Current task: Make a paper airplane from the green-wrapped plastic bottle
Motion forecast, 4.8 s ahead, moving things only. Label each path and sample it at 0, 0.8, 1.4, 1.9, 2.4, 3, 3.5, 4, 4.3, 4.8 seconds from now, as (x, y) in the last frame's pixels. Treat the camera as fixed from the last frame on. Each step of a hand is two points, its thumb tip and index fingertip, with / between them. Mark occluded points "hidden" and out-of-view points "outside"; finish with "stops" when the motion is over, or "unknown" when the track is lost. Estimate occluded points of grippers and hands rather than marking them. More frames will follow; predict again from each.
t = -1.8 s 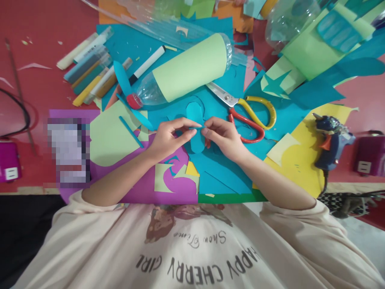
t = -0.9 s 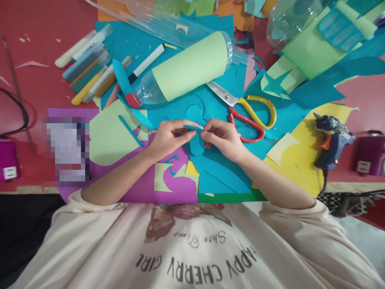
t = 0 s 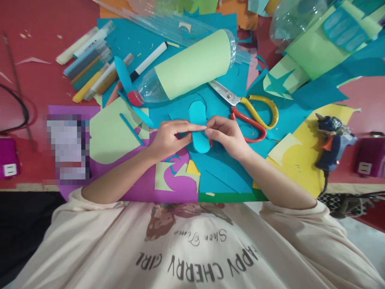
left hand: (197, 132)/(208, 132) (198, 127)/(202, 123) (197, 126)/(201, 127) (197, 127)/(200, 127) (198, 127)/(187, 127) (198, 127)/(187, 140) (197, 129)/(186, 143) (196, 131)/(187, 142) (196, 129)/(187, 143) (199, 129)/(181, 139)
right hand: (201, 130)/(207, 135) (199, 131)/(209, 134) (197, 131)/(208, 134) (199, 130)/(206, 136) (202, 128)/(207, 135) (197, 134)/(207, 138) (193, 139)/(210, 139) (194, 136)/(208, 139) (195, 134)/(209, 139) (197, 131)/(205, 139)

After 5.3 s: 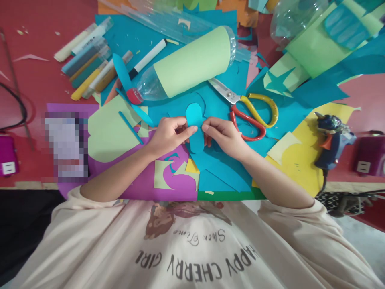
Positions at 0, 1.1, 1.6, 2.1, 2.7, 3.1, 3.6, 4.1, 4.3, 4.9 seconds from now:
small rounded teal paper strip: (196, 128) (202, 122) (199, 121) (200, 125) stops
left hand: (201, 128)/(183, 139) (193, 128)/(188, 131) (197, 126)/(187, 133) (196, 128)/(186, 134) (196, 124)/(185, 132) (200, 124)/(187, 134) (199, 125)/(186, 130) (201, 123)/(185, 128) (202, 125)/(183, 133) (202, 125)/(187, 133)
right hand: (196, 128)/(203, 137) (204, 122)/(209, 129) (203, 129)/(202, 132) (195, 132)/(207, 134) (195, 132)/(207, 137) stops

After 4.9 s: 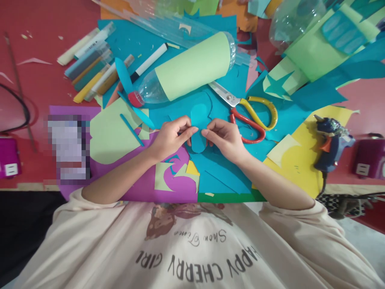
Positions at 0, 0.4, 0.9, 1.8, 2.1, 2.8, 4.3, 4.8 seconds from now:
small rounded teal paper strip: (199, 128) (199, 129) (200, 139) (197, 140) (198, 136) stops
left hand: (203, 128)/(187, 136) (201, 130)/(187, 138) (197, 135)/(201, 135) (191, 133)/(201, 134) (195, 133)/(200, 123) (198, 133)/(200, 129) (195, 125)/(191, 135) (196, 129)/(193, 136)
right hand: (195, 132)/(207, 137) (195, 134)/(208, 138) (197, 134)/(204, 137) (198, 136)/(201, 136) (199, 134)/(203, 133) (200, 131)/(203, 131) (199, 131)/(204, 131) (202, 128)/(202, 132)

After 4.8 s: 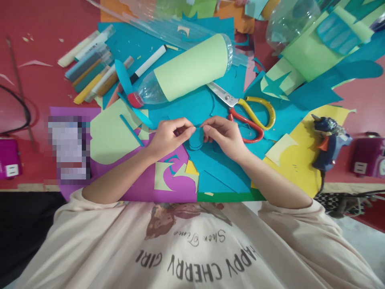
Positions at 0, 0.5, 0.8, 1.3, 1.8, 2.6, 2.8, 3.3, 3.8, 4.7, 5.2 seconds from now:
small rounded teal paper strip: (197, 136) (196, 138) (197, 139) (197, 141) (198, 140) (201, 121) (205, 122) (205, 133) (209, 133) stops
green-wrapped plastic bottle with red cap: (185, 71) (185, 71) (185, 71) (185, 71) (185, 71) (185, 71) (185, 71) (184, 71) (193, 80) (189, 93) (191, 95)
left hand: (195, 129)/(192, 136) (196, 130)/(190, 137) (197, 132)/(191, 140) (197, 136)/(194, 141) (196, 134)/(193, 141) (190, 116)/(184, 121) (193, 124)/(190, 126) (163, 100)/(151, 69) (185, 120)/(178, 89) (187, 129)/(185, 87) (188, 129)/(187, 87)
right hand: (201, 128)/(201, 132) (200, 129)/(202, 135) (198, 131)/(201, 136) (199, 136)/(198, 142) (200, 135)/(199, 140) (208, 125)/(207, 123) (214, 119)/(215, 122) (206, 124)/(202, 127) (203, 129)/(197, 107) (217, 120)/(202, 118) (232, 103)/(220, 104)

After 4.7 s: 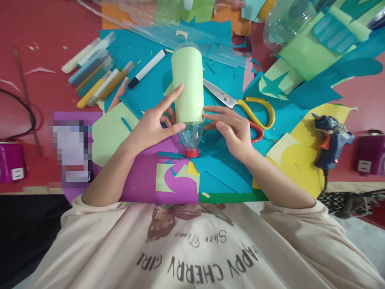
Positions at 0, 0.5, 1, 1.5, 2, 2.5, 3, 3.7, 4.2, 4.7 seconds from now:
green-wrapped plastic bottle with red cap: (189, 95) (190, 97) (194, 103) (196, 110) (195, 109) (198, 105) (196, 107) stops
left hand: (187, 130)/(185, 89) (188, 130)/(186, 90) (192, 136)/(190, 94) (195, 143)/(195, 99) (196, 143)/(195, 96) (198, 144)/(193, 91) (195, 149)/(193, 91) (194, 149)/(192, 96) (193, 146)/(204, 113) (194, 144)/(205, 119)
right hand: (217, 121)/(201, 119) (232, 104)/(219, 105) (228, 104)/(222, 100) (198, 146)/(197, 115) (197, 150)/(195, 111) (196, 150)/(198, 107) (194, 155)/(198, 107) (196, 154)/(196, 108) (200, 154)/(202, 104) (332, 140)/(337, 149)

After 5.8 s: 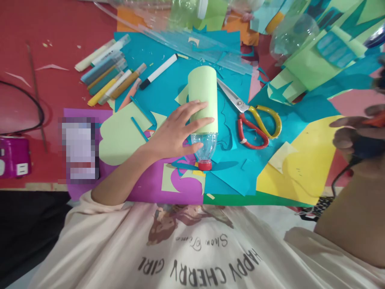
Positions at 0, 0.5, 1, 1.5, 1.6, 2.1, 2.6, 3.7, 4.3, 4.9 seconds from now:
dark blue hot glue gun: (372, 132) (266, 60) (262, 59) (260, 61) (261, 62) (269, 63) (271, 58) (281, 60) (262, 68) (269, 77)
right hand: (357, 119)/outside (239, 80)/(250, 90) (240, 85)/(249, 90) (238, 86)/(246, 91) (238, 86)/(246, 92) (248, 86)/(259, 90) (245, 87)/(248, 95) (253, 90)/(255, 93) (240, 94)/(250, 100) (250, 100)/(257, 104)

